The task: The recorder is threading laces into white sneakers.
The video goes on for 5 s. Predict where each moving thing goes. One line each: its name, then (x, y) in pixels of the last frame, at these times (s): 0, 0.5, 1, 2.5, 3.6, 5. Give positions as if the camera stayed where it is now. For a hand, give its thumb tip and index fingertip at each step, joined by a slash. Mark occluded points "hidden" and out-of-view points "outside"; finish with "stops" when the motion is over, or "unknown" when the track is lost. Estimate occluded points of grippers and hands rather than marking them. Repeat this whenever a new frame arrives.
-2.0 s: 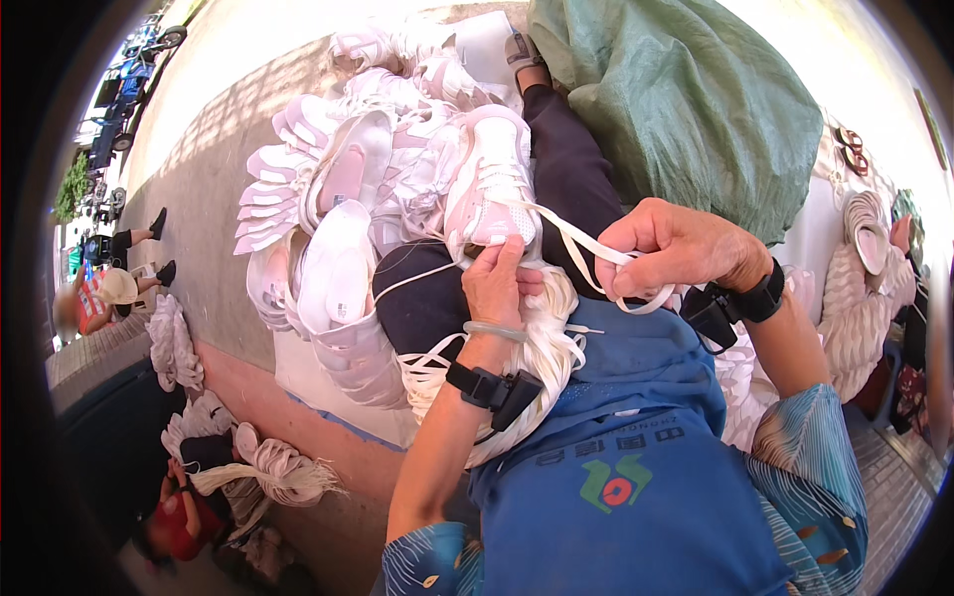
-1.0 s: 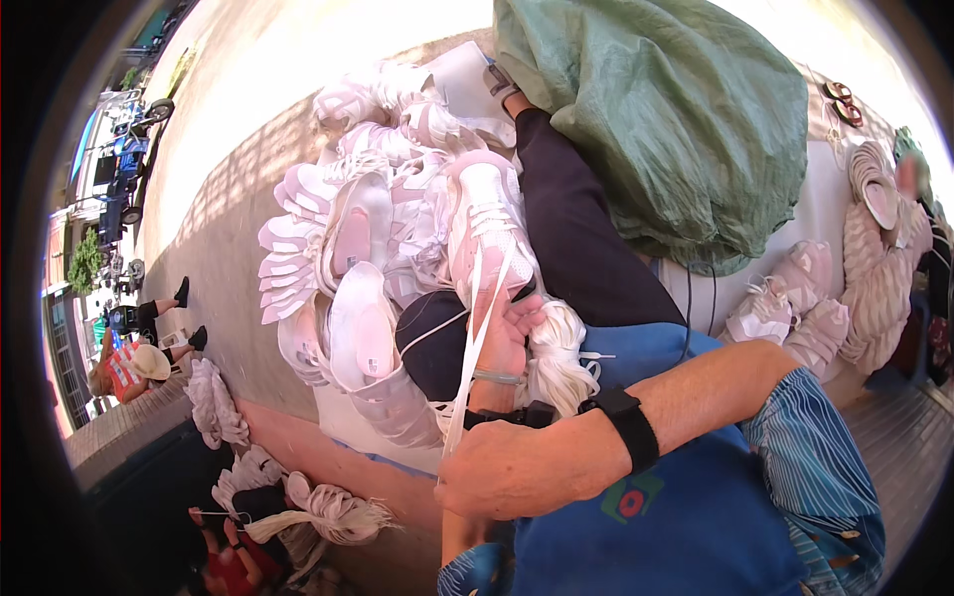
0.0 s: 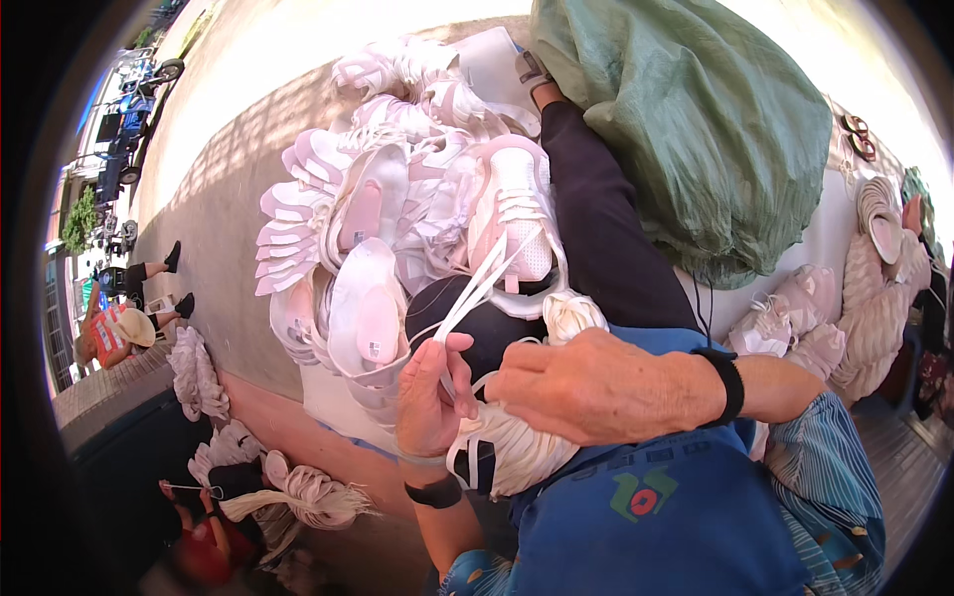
flat white shoelace: (465, 305) (475, 317) (509, 340) (506, 244) (498, 239) (484, 276)
left hand: (429, 343)/(466, 338) (449, 367)/(483, 362) (485, 398)/(502, 409) (506, 288)/(528, 282) (527, 262)/(529, 258) (529, 248)/(543, 252)
right hand: (525, 419)/(512, 393) (535, 329)/(536, 316) (580, 254)/(577, 248) (566, 222)/(562, 220) (551, 224)/(552, 224) (563, 226)/(569, 224)

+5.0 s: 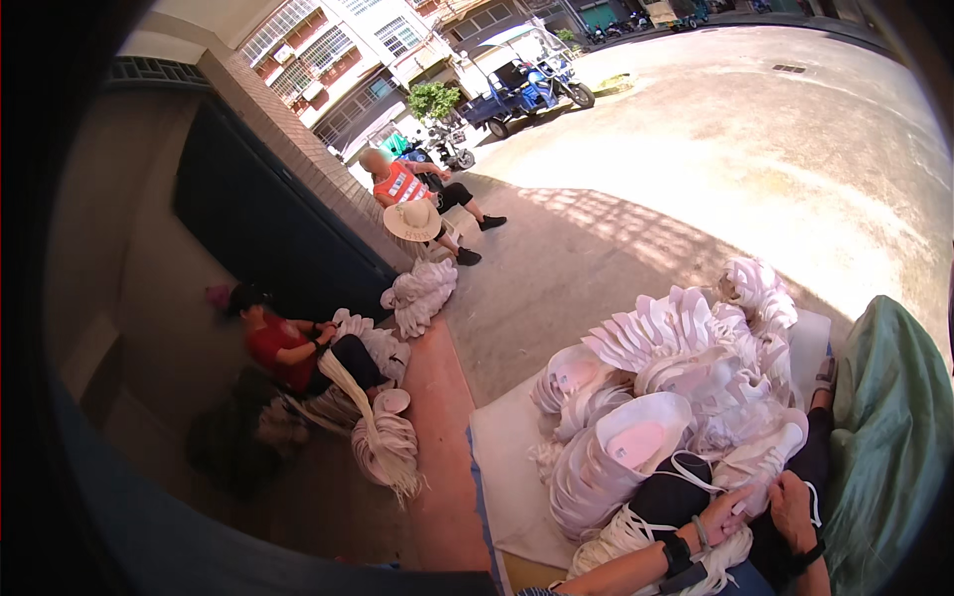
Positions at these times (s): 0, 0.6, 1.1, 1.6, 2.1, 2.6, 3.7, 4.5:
flat white shoelace: (713, 480) (731, 466) (737, 473) (737, 471) (736, 468) (719, 490) stops
right hand: (774, 489)/(776, 491) (766, 484)/(766, 488) (766, 488)/(767, 492) (767, 487)/(769, 492) (766, 482)/(769, 489) (774, 482)/(775, 491) (760, 484)/(761, 478) (756, 481)/(762, 480)

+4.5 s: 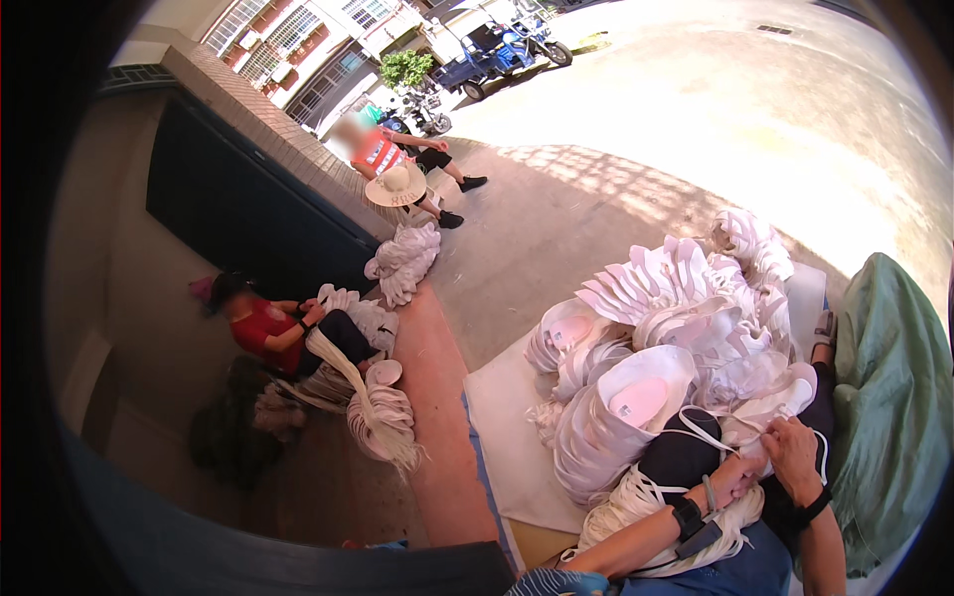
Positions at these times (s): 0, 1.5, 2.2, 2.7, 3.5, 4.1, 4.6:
flat white shoelace: (730, 444) (823, 480) (757, 437) (732, 470) (726, 472) (724, 487) (757, 429)
left hand: (762, 458)/(754, 463) (757, 457)/(756, 459) (747, 444)/(756, 455) (725, 470)/(731, 480) (748, 433)/(746, 445) (744, 442)/(743, 441) (736, 427)/(735, 432)

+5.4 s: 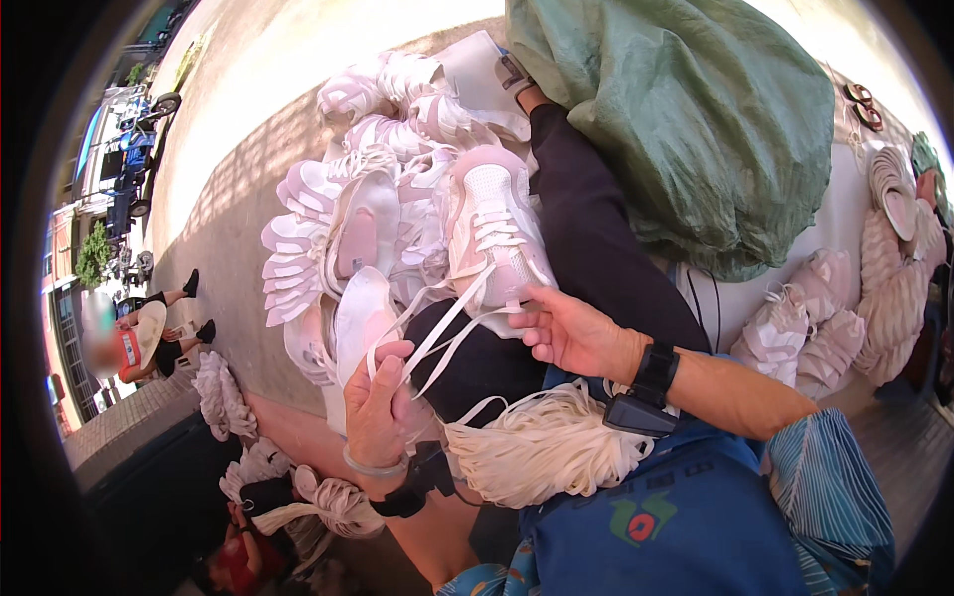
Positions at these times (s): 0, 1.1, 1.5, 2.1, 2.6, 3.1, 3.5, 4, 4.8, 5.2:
white and pink sneaker upper: (496, 235) (492, 240) (497, 234) (495, 234) (493, 238) (497, 247) (491, 240) (477, 252) (489, 244) (486, 244)
flat white shoelace: (444, 328) (472, 280) (477, 247) (474, 243) (435, 306) (378, 311) (340, 372) (396, 325) (448, 297) (464, 292)
left hand: (395, 361)/(409, 351) (473, 289)/(465, 276) (478, 279)/(473, 266) (476, 282)/(474, 279) (417, 336)/(404, 333) (259, 400)/(274, 402) (229, 478)/(244, 487) (283, 372)/(281, 354) (400, 300)/(402, 302) (460, 311)/(454, 308)
right hand: (527, 289)/(520, 309) (524, 286)/(512, 302) (525, 287)/(514, 303) (522, 290)/(511, 308) (523, 289)/(511, 307) (546, 275)/(534, 292) (540, 264)/(529, 278) (528, 279)/(519, 296) (525, 288)/(515, 306) (530, 286)/(517, 305)

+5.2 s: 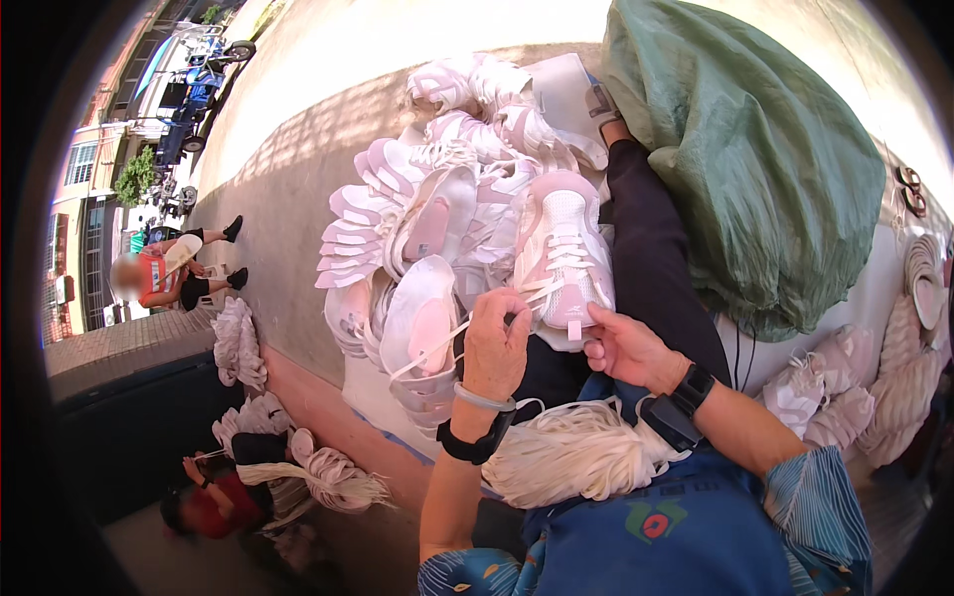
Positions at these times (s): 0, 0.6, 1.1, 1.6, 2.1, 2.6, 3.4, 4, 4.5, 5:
flat white shoelace: (529, 297) (548, 282) (546, 264) (541, 270) (547, 275) (571, 255) (538, 276) (525, 279) stops
bundle of white shoelaces: (574, 454) (574, 454) (574, 454) (574, 454) (574, 454) (574, 454) (574, 454) (574, 454) (574, 454) (599, 468)
left hand: (526, 313)/(521, 309) (536, 301)/(532, 296) (519, 237)/(513, 234) (507, 261)/(503, 252) (537, 293)/(532, 290) (551, 282)/(549, 279) (555, 289)/(543, 283) (569, 316)/(582, 312) (565, 312)/(577, 304) (534, 288)/(552, 274)
right hand: (592, 304)/(575, 319) (588, 306)/(573, 322) (584, 306)/(572, 324) (589, 304)/(571, 320) (586, 305)/(573, 322) (585, 305)/(574, 320) (600, 292)/(587, 304) (602, 288)/(585, 304) (600, 292)/(585, 310) (624, 434)/(617, 428)

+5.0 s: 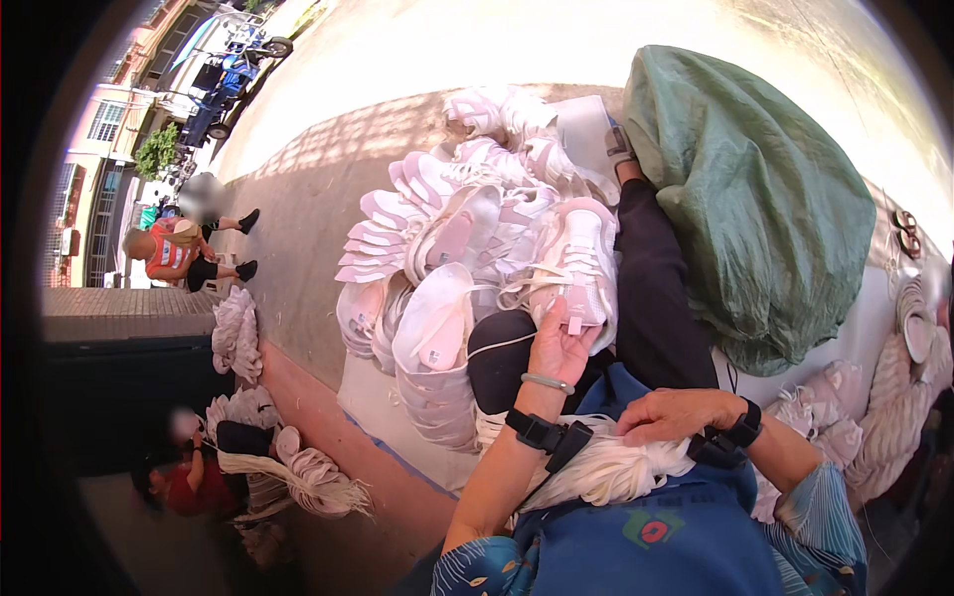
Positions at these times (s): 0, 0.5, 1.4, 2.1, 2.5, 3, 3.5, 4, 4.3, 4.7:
flat white shoelace: (552, 274) (593, 276) (618, 266) (659, 298) (642, 293) (599, 284) (580, 276) (555, 283) (574, 279) (583, 279)
bundle of white shoelaces: (604, 462) (622, 419) stops
left hand: (557, 299)/(573, 290) (568, 286)/(583, 282) (585, 301)/(586, 286) (591, 301)/(596, 287) (580, 319)/(597, 320) (556, 294)/(547, 284) (508, 261)/(502, 259) (432, 299)/(426, 297) (566, 356)/(566, 353) (579, 316)/(587, 325)
right hand: (627, 437)/(620, 435) (619, 293)/(616, 290) (664, 251)/(661, 258) (801, 289)/(804, 297) (761, 288)/(764, 292) (633, 302)/(634, 282) (634, 299)/(638, 299) (632, 301)/(641, 302) (637, 297)/(642, 298) (640, 292)/(647, 297)

